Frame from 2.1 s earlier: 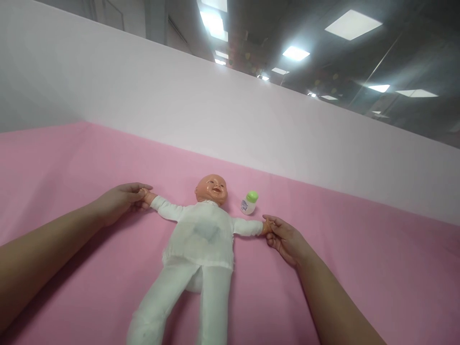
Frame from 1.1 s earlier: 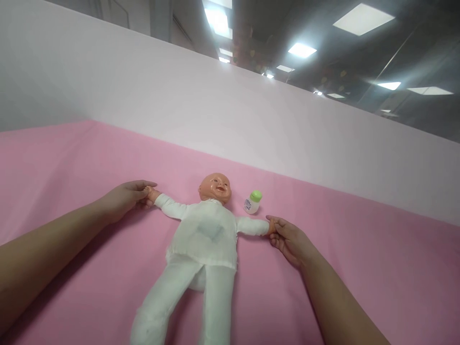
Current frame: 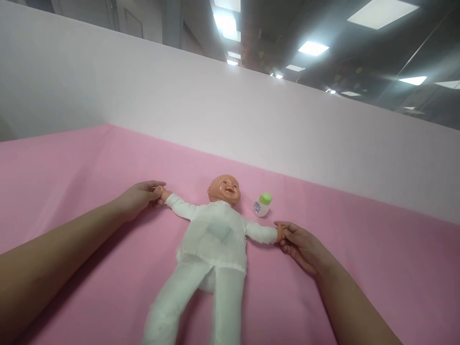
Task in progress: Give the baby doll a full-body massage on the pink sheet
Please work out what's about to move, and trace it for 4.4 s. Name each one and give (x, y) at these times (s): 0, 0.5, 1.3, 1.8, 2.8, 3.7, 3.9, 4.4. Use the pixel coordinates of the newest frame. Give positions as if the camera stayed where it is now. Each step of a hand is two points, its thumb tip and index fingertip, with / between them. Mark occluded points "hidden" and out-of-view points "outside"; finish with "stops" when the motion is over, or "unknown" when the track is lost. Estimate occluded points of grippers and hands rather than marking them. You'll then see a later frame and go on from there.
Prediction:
left hand: (166, 194)/(166, 186) (166, 188)/(164, 193) (169, 191)/(163, 195) (166, 192)/(166, 191) (166, 191)/(166, 188) (197, 222)/(203, 213) (195, 242)/(216, 225) unknown
right hand: (283, 231)/(277, 225) (281, 223)/(282, 238) (276, 228)/(281, 237) (278, 226)/(277, 230) (279, 227)/(277, 229) (256, 235)/(256, 222) (242, 258)/(220, 246) (279, 217)/(278, 213)

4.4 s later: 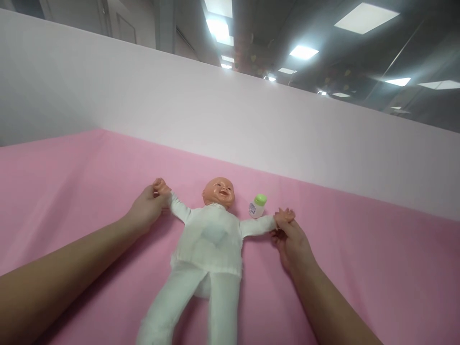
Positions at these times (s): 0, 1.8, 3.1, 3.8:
right hand: (274, 218)/(274, 214) (269, 224)/(276, 220) (279, 217)/(285, 212) (257, 232)/(263, 216)

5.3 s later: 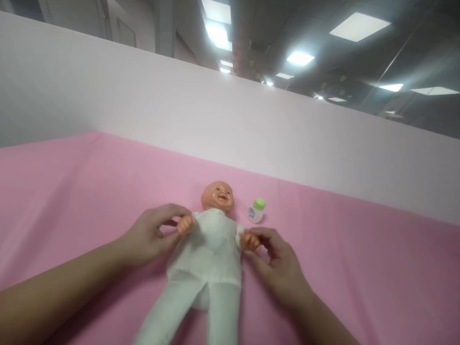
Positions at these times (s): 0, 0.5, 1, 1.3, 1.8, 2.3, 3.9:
left hand: (186, 231)/(193, 220) (187, 241)/(199, 228) (171, 201)/(167, 206) unknown
right hand: (252, 249)/(250, 233) (245, 248)/(240, 231) (269, 227)/(274, 225) (271, 225)/(288, 210) (238, 265)/(222, 256) (276, 219)/(281, 214) (275, 222)/(282, 214)

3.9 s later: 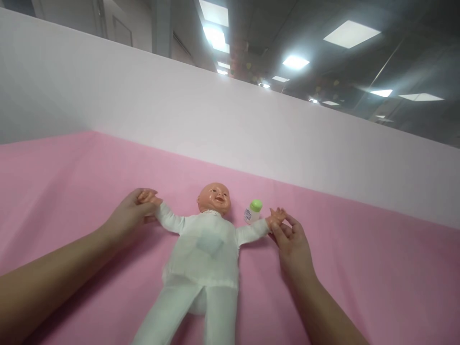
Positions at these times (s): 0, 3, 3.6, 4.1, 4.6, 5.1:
baby doll in white suit: (205, 255) (214, 256) stops
left hand: (163, 206)/(159, 196) outside/(220, 323) (200, 279)/(217, 258) outside outside/(218, 344) (193, 277)/(211, 261)
right hand: (272, 224)/(278, 215) (266, 222)/(275, 217) (233, 244)/(229, 225) (273, 218)/(275, 214) (268, 224)/(280, 216) (235, 244)/(227, 227)

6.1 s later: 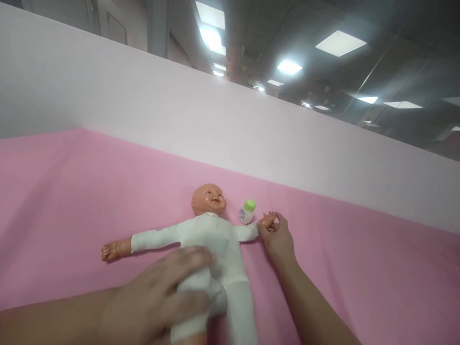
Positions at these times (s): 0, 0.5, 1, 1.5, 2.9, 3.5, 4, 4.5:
left hand: (195, 339)/(211, 309) (197, 278)/(207, 258) unknown
right hand: (259, 224)/(273, 214) (234, 244)/(225, 225) (263, 223)/(266, 222) (258, 223)/(273, 210) (265, 221)/(270, 219) (232, 241)/(223, 229) (265, 218)/(272, 210) (263, 222)/(276, 211)

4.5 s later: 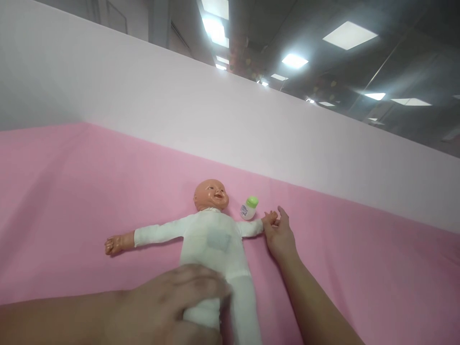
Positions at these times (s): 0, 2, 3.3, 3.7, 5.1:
baby doll in white suit: (212, 250) (204, 240) (200, 257) (198, 254) (197, 255)
left hand: outside (201, 293)/(208, 281) (187, 222)/(183, 214) (188, 231)/(178, 201) (189, 231)/(173, 223)
right hand: (265, 219)/(278, 208) (230, 255)/(224, 228) unknown

